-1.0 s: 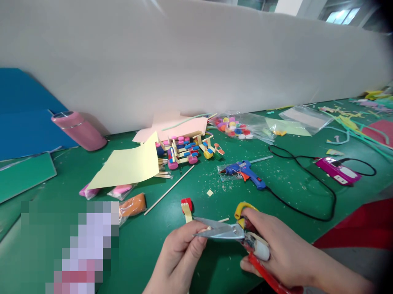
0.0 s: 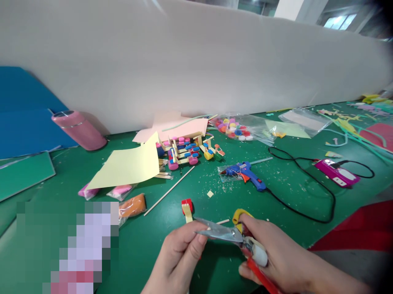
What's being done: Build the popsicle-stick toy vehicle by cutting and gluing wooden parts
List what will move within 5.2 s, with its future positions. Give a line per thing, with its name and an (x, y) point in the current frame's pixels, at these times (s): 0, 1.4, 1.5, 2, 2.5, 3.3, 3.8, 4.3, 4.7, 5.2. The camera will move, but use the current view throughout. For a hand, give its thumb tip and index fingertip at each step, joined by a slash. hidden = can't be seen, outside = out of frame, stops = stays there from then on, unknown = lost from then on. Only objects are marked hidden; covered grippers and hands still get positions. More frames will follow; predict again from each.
scissors with red and yellow handles: (245, 243) (248, 241) (248, 241) (247, 249) (250, 241) (235, 203) stops
blue hot glue gun: (243, 171) (243, 171) (243, 171) (243, 171) (243, 171) (243, 171) (242, 171) (254, 165) (249, 165) (245, 165)
short wooden dowel: (206, 229) (207, 230) (208, 231) (208, 236) (213, 242) (162, 206) (171, 207) (174, 219) (172, 222) (194, 177)
popsicle-stick toy vehicle with red wheels: (190, 220) (190, 220) (190, 220) (190, 220) (190, 220) (190, 220) (189, 231) (194, 230) stops
small clear plastic bag: (228, 176) (228, 176) (228, 176) (228, 176) (228, 176) (228, 176) (228, 176) (239, 166) (234, 165) (227, 167)
left hand: (206, 235)/(211, 252) (210, 232)/(216, 245) (212, 236)/(218, 252) (212, 241)/(216, 261) (214, 243)/(222, 260) (163, 213)/(167, 206) (187, 211)/(186, 204) (189, 212)/(190, 215) (190, 217)/(186, 202) (212, 176)/(209, 182)
right hand: (242, 271)/(248, 248) (245, 265)/(249, 238) (245, 265)/(249, 240) (244, 279)/(250, 252) (237, 260)/(246, 248) (240, 206)/(236, 193) (252, 183)/(251, 177) (259, 177)/(260, 178) (254, 170)/(255, 176) (249, 171)/(248, 177)

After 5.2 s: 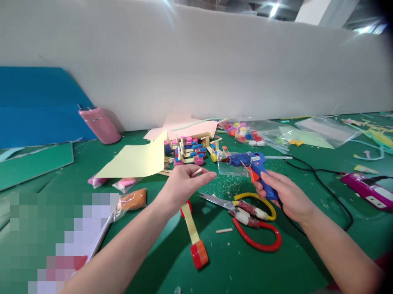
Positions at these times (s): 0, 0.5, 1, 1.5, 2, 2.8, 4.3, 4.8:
blue hot glue gun: (252, 164) (248, 165) (257, 159) (296, 147) (374, 118) (218, 176) (215, 185) (213, 184)
short wooden dowel: (196, 173) (200, 162) (207, 158) (213, 161) (203, 164) (171, 217) (175, 221) (175, 221)
small clear plastic bag: (232, 166) (226, 171) (232, 169) (225, 178) stops
left hand: (215, 173)/(211, 181) (215, 165)/(207, 174) (221, 165)/(216, 168) (224, 168)/(220, 172) (215, 168)/(212, 168) (187, 214)/(188, 208) (187, 212)/(191, 216) (187, 211)/(191, 217)
right hand: (258, 173)/(257, 181) (253, 178)/(252, 187) (265, 173)/(264, 183) (303, 161)/(289, 158) (362, 147)/(362, 142) (236, 194)/(235, 198) (239, 208)/(241, 218) (237, 206)/(237, 215)

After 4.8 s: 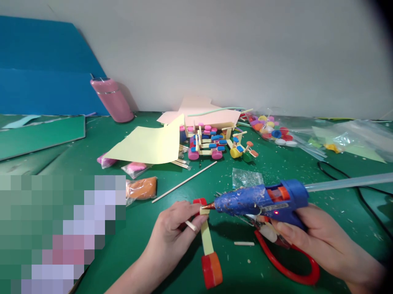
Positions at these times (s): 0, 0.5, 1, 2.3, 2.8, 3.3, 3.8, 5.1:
right hand: (275, 225)/(272, 234) (275, 225)/(273, 236) (276, 224)/(271, 230) (280, 222)/(274, 233) (275, 222)/(276, 235) (279, 223)/(273, 232) (278, 223)/(272, 233) (277, 220)/(269, 226)

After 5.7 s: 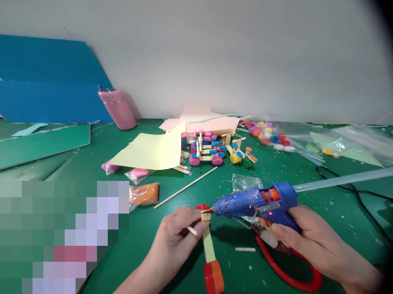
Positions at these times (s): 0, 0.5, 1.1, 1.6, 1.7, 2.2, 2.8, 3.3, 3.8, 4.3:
blue hot glue gun: (263, 203) (269, 203) (267, 201) (263, 201) (262, 202) (268, 202) (266, 184) (274, 172) (267, 181) (269, 182)
short wooden dowel: (191, 229) (191, 230) (190, 230) (190, 229) (190, 229) (190, 229) (189, 229) (187, 224) (173, 205) (207, 234)
left hand: (205, 220)/(204, 236) (206, 221)/(211, 228) (204, 222)/(208, 229) (205, 221)/(209, 230) (205, 221)/(209, 230) (204, 220)/(208, 229) (205, 222)/(209, 227) (206, 228)/(204, 208) (169, 214)/(176, 208) (194, 238)/(205, 232)
right hand: (270, 225)/(266, 231) (277, 226)/(274, 232) (275, 223)/(271, 231) (272, 224)/(266, 231) (272, 226)/(262, 226) (278, 224)/(270, 230) (283, 206)/(265, 202) (280, 183)/(276, 182) (276, 182)/(276, 177) (222, 238)/(214, 234)

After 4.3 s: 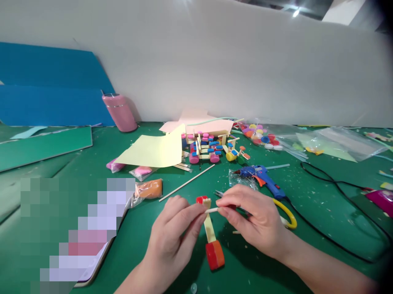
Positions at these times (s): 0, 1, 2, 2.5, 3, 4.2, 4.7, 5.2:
short wooden dowel: (210, 211) (208, 197) (208, 198) (205, 200) stops
left hand: (199, 215)/(208, 209) (192, 200)/(196, 199) (195, 202)/(197, 204) (201, 207)/(198, 193) (206, 206)/(208, 209) (210, 206)/(214, 205) (209, 207)/(213, 205) (211, 208)/(211, 202)
right hand: (222, 213)/(215, 209) (225, 195)/(220, 199) (225, 194)/(220, 200) (223, 195)/(217, 198) (224, 195)/(216, 190) (215, 195)/(218, 202) (214, 196)/(218, 204) (240, 173)/(229, 176)

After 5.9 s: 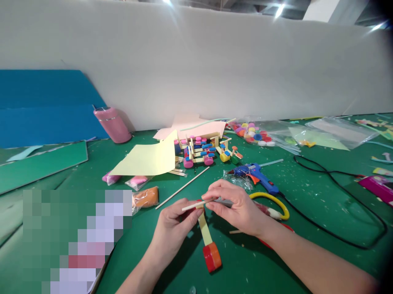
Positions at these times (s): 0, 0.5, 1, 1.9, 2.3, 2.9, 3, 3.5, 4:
left hand: (202, 210)/(208, 208) (203, 211)/(208, 210) (202, 212)/(209, 213) (203, 211)/(204, 220) (203, 212)/(204, 220) (204, 213)/(206, 214) (204, 213)/(206, 211) (198, 214)/(194, 198) (189, 212)/(192, 201)
right hand: (210, 205)/(201, 201) (210, 207)/(203, 202) (209, 208)/(193, 209) (209, 208)/(192, 209) (209, 208)/(190, 209) (220, 195)/(211, 177) (226, 184)/(219, 180) (244, 174)/(241, 191) (235, 180)/(231, 188)

